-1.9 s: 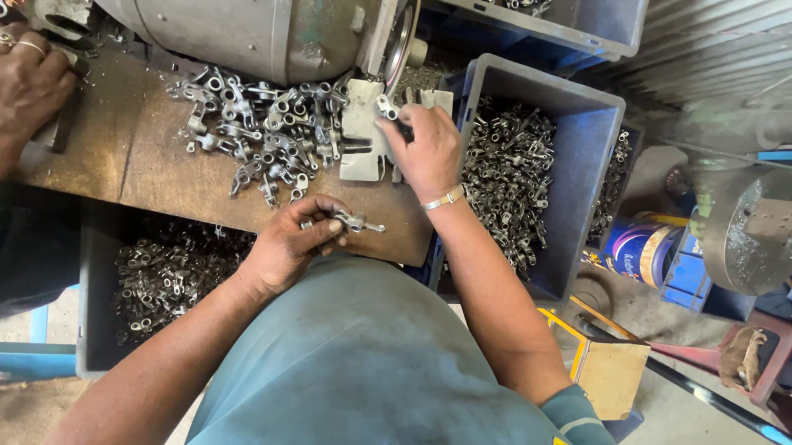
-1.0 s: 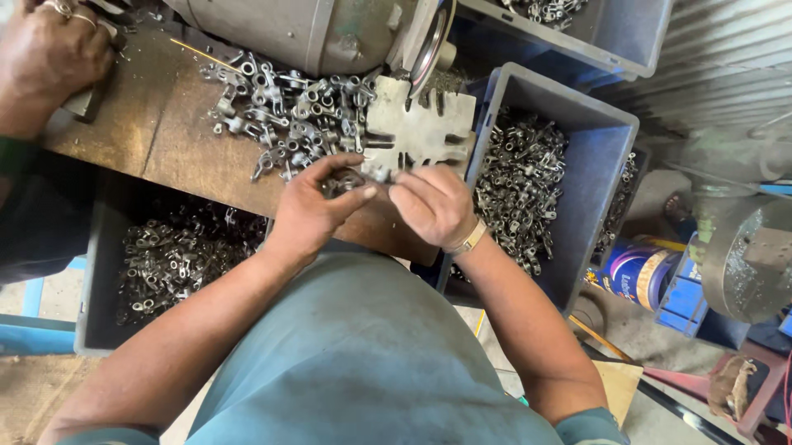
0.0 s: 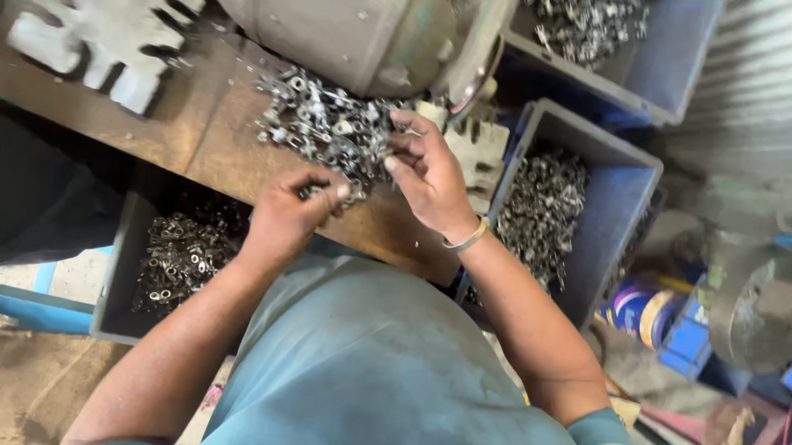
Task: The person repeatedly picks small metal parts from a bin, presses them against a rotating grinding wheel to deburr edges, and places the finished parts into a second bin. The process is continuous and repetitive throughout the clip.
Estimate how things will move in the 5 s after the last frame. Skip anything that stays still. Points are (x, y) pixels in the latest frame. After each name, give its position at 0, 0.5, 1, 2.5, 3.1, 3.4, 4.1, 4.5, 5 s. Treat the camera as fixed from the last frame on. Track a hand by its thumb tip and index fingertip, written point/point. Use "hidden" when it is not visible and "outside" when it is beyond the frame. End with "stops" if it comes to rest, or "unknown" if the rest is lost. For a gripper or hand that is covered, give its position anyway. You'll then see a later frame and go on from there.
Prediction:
small metal rocker arm: (322, 192) (421, 185) (447, 145) hidden hidden hidden hidden hidden hidden
small metal rocker arm: hidden hidden (387, 233) (433, 194) (454, 142) hidden hidden hidden hidden
small metal rocker arm: hidden hidden hidden hidden (372, 218) (449, 193) hidden hidden hidden
left hand: (346, 191)/(349, 183) (408, 174)/(405, 181) (402, 222)/(397, 230) (413, 212)/(419, 179) (395, 225)/(393, 213) (424, 221)/(429, 181) (630, 101)/(584, 83) (490, 280)/(531, 251) (498, 273)/(521, 249)
right hand: (388, 163)/(396, 113) (413, 194)/(431, 176) (425, 147)/(455, 145) (437, 207)/(460, 208) (442, 146)/(470, 143) (461, 211)/(471, 208) (488, 271)/(494, 273) (463, 301)/(516, 255) (476, 301)/(517, 252)

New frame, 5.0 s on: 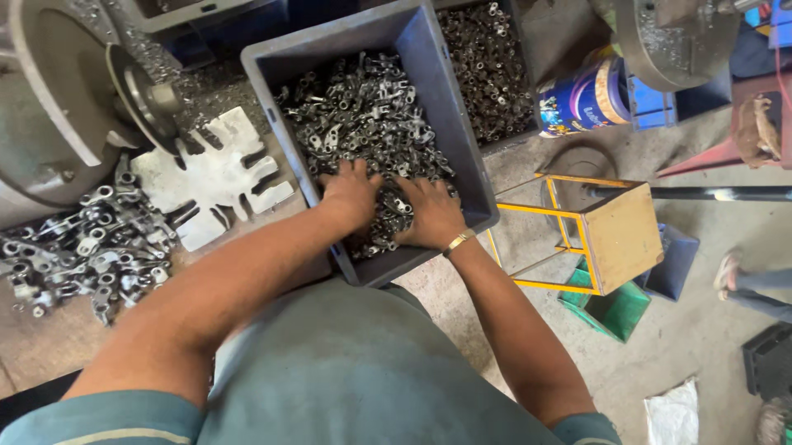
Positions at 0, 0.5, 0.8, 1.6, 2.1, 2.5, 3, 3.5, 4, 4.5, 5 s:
grey-blue plastic bin of metal parts: (371, 138) (371, 138) (371, 138) (371, 138) (371, 138) (371, 138) (371, 138) (380, 136) (395, 126) (389, 128) (389, 128)
handful of metal rocker arms: hidden hidden (363, 196) (381, 196) (213, 225) hidden hidden hidden hidden hidden hidden
handful of metal rocker arms: hidden hidden (395, 201) (444, 202) (422, 198) (164, 222) hidden hidden hidden hidden hidden
left hand: (374, 212)/(382, 171) (375, 205)/(380, 169) (373, 191)/(377, 162) (395, 215)/(395, 177) (242, 224)/(196, 181) (199, 248)/(73, 225) (244, 273)/(200, 238) (408, 265)/(409, 259) (414, 245)/(417, 234) (382, 165)/(399, 64) (381, 161)/(396, 107)
right hand: (394, 241)/(392, 172) (380, 237)/(381, 169) (383, 234)/(382, 166) (441, 193)/(439, 182) (426, 190)/(417, 179) (191, 238)/(164, 199) (423, 286)/(419, 245) (438, 246)/(433, 233) (448, 217)/(423, 209) (413, 229)/(419, 178) (384, 184)/(391, 91)

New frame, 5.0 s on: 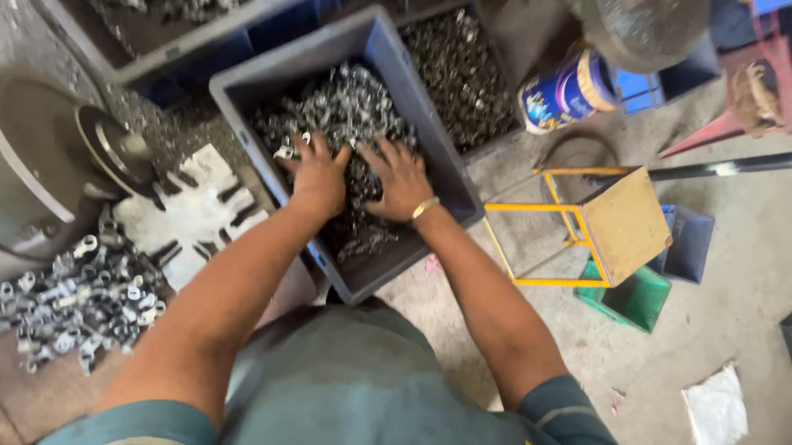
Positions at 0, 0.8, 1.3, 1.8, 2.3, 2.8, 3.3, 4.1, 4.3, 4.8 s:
handful of metal rocker arms: hidden (331, 161) (321, 156) (140, 278) (100, 286) hidden hidden hidden hidden hidden
handful of metal rocker arms: hidden (386, 169) (378, 164) (393, 164) (346, 166) (53, 280) hidden hidden hidden hidden
small metal rocker arm: hidden hidden hidden hidden hidden hidden hidden hidden (206, 261) (199, 216)
left hand: (347, 182)/(354, 128) (351, 177)/(355, 146) (350, 142)/(331, 99) (148, 277)/(121, 244) (189, 285)/(65, 269) (177, 285)/(31, 283) (167, 285)/(53, 265) (102, 228)/(101, 238) (164, 256)/(181, 262) (187, 253)/(178, 242)
right hand: (351, 205)/(341, 114) (364, 197)/(348, 129) (364, 191)/(350, 132) (383, 172)/(381, 138) (348, 179)/(338, 148) (83, 275)/(43, 251) (296, 254)/(296, 245) (272, 272)/(269, 262) (237, 283)/(220, 245) (196, 228)/(197, 204)

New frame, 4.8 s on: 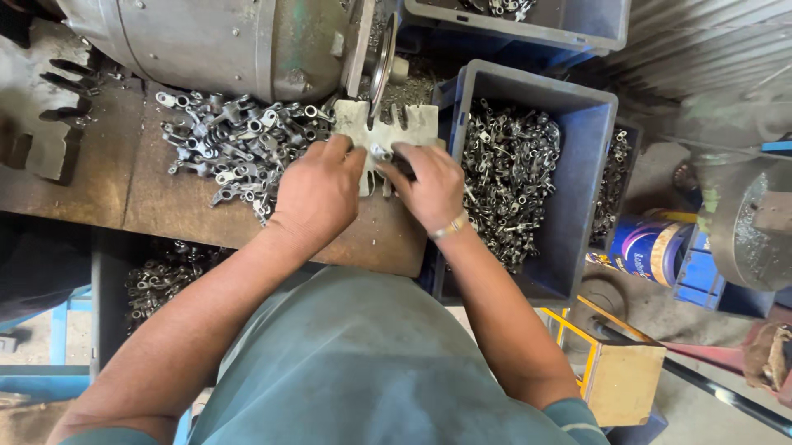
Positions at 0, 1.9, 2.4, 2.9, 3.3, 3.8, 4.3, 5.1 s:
small metal rocker arm: hidden hidden hidden (399, 174) (394, 153) (380, 124) hidden hidden
right hand: (376, 163)/(395, 148) (367, 209)/(359, 187) (370, 197)/(363, 184) (374, 162)/(395, 139) (368, 149)/(393, 136) (356, 121)/(386, 112) (364, 174)/(384, 165) (414, 120)/(433, 81)

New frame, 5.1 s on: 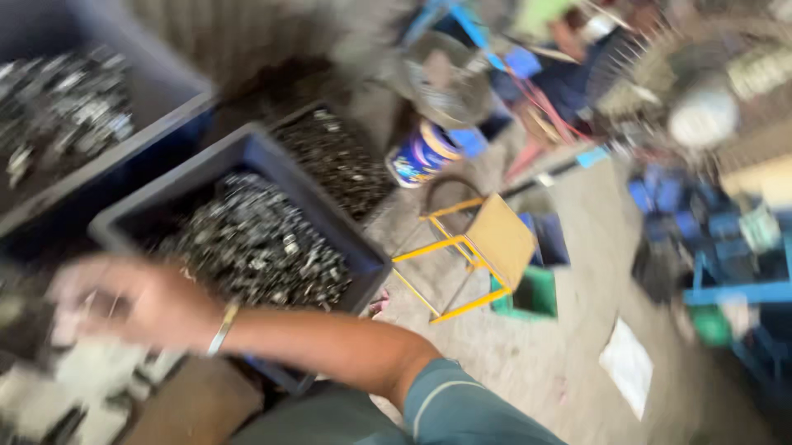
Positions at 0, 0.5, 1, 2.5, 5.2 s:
right hand: (66, 328)/(46, 282) (110, 395)/(78, 383) (103, 443)/(73, 430) (137, 403)/(141, 393) outside/(118, 410)

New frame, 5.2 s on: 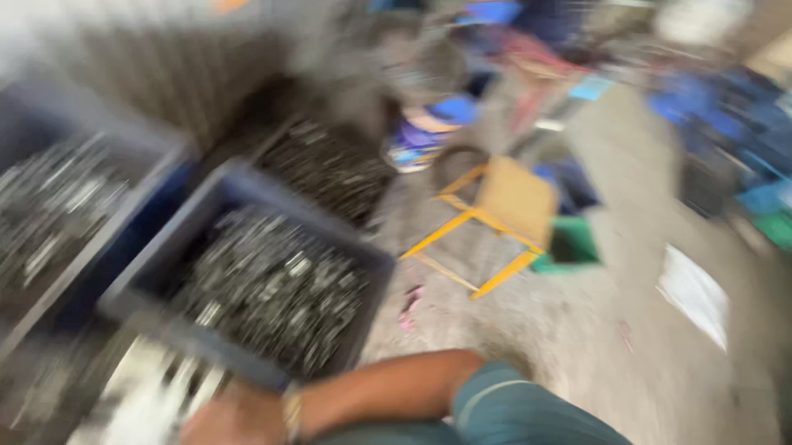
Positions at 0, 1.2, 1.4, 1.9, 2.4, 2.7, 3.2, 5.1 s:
small metal rocker arm: hidden (100, 426) (135, 403) hidden hidden hidden hidden hidden
small metal rocker arm: hidden outside outside outside (129, 420) (96, 425) (100, 427) hidden
left hand: (190, 346)/(181, 351) outside outside outside outside outside outside unknown
right hand: outside outside/(101, 419) (128, 409)/(129, 391) outside (133, 442)/(127, 406) outside/(99, 412) outside/(103, 415) (191, 439)/(182, 419)

